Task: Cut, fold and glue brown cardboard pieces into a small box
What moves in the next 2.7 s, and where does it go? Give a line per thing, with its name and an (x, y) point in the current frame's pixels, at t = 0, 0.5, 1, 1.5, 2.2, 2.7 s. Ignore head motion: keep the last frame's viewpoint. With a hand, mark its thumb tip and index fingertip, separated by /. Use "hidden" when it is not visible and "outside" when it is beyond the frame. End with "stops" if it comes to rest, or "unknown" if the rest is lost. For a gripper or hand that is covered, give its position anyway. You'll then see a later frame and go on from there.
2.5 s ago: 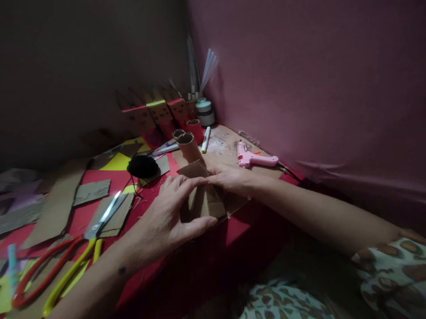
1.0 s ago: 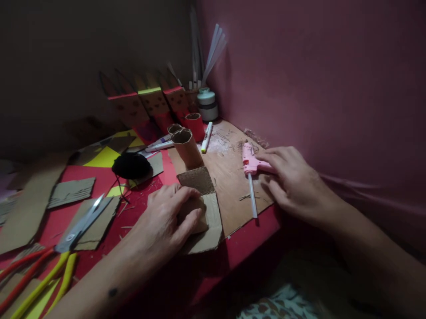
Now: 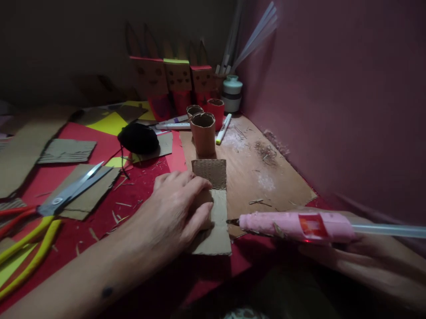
pink hot glue gun: (301, 227) (290, 225) (288, 224) (288, 226) (285, 219) (284, 214)
left hand: (212, 201)/(211, 201) (213, 201)/(211, 203) (211, 202)/(212, 206) (209, 203)/(212, 208) (213, 205)/(212, 213) (210, 203)/(211, 209)
right hand: (296, 241)/(275, 224) (296, 249)/(269, 226) (290, 243)/(267, 225) (289, 246)/(263, 225) (272, 228)/(244, 199) (286, 240)/(260, 213)

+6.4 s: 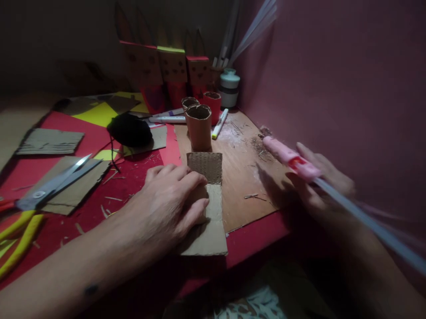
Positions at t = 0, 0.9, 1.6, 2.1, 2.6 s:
left hand: (208, 197)/(202, 204) (215, 196)/(208, 184) (202, 219)/(208, 185) (206, 221)/(210, 190) (202, 230)/(214, 185)

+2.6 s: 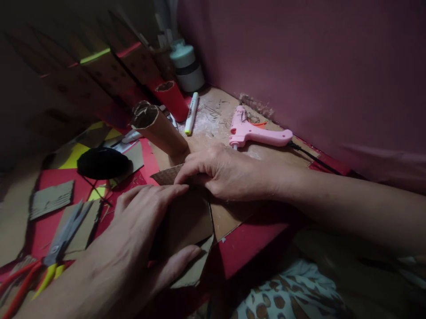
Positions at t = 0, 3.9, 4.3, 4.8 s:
folded brown cardboard box: (186, 222) (199, 216) (175, 220) (175, 219)
left hand: (191, 247)/(190, 194) (200, 226)/(209, 201) (162, 238)/(174, 182) (149, 245)/(145, 190)
right hand: (204, 180)/(175, 195) (201, 180)/(184, 193) (204, 181)/(177, 191) (209, 182)/(176, 189)

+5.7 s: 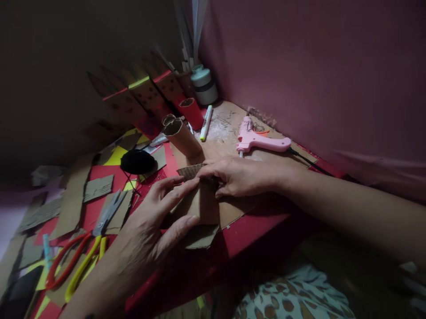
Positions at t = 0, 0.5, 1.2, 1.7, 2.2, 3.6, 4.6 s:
right hand: (217, 194)/(200, 191) (218, 199)/(201, 191) (219, 205)/(199, 194) (218, 205)/(198, 193) (216, 208)/(199, 194) (222, 186)/(203, 192) (217, 191)/(215, 196)

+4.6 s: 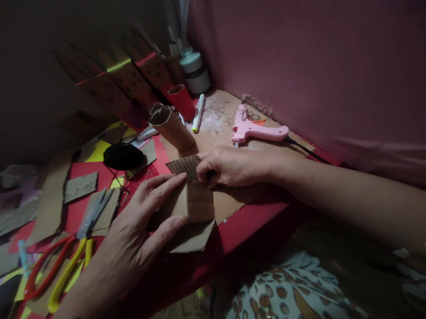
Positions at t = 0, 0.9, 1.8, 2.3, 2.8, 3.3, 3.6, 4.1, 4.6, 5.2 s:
folded brown cardboard box: (191, 203) (190, 203) (192, 202) (190, 201) (195, 204) (195, 205) (186, 201) (189, 199) (189, 198) (182, 204)
left hand: (182, 210)/(187, 178) (181, 212)/(188, 179) (185, 210)/(188, 177) (185, 218)/(186, 177) (205, 218)/(209, 191) (204, 217)/(209, 192) (178, 219)/(174, 166) (184, 224)/(182, 183) (182, 222)/(189, 184) (182, 226)/(155, 179)
right hand: (212, 184)/(209, 190) (209, 184)/(206, 188) (211, 186)/(209, 189) (216, 176)/(199, 185) (216, 177)/(206, 186) (218, 176)/(208, 185) (218, 179)/(208, 186) (216, 178)/(205, 188) (221, 176)/(205, 186) (202, 243)/(178, 218)

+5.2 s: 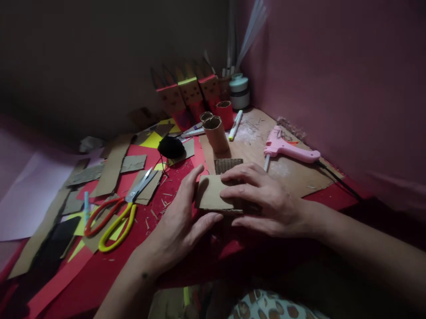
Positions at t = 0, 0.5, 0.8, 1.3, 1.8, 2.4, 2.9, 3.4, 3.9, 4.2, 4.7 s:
folded brown cardboard box: (221, 191) (220, 194) (221, 194) (223, 192) (222, 192) (224, 195) (224, 198) (225, 198) (226, 199) (229, 198) (226, 200)
left hand: (215, 209)/(203, 167) (212, 216)/(205, 172) (214, 219)/(209, 173) (217, 212)/(211, 175) (217, 209)/(218, 178) (210, 214)/(214, 172) (211, 212)/(218, 180) (210, 223)/(219, 176) (206, 209)/(215, 178) (210, 204)/(218, 192) (212, 216)/(221, 199)
right hand: (234, 224)/(221, 199) (229, 229)/(225, 201) (228, 225)/(230, 201) (234, 220)/(223, 193) (234, 218)/(220, 190) (238, 214)/(224, 188) (238, 215)/(226, 190) (239, 214)/(230, 189) (244, 212)/(230, 188) (248, 208)/(235, 185) (247, 212)/(231, 190)

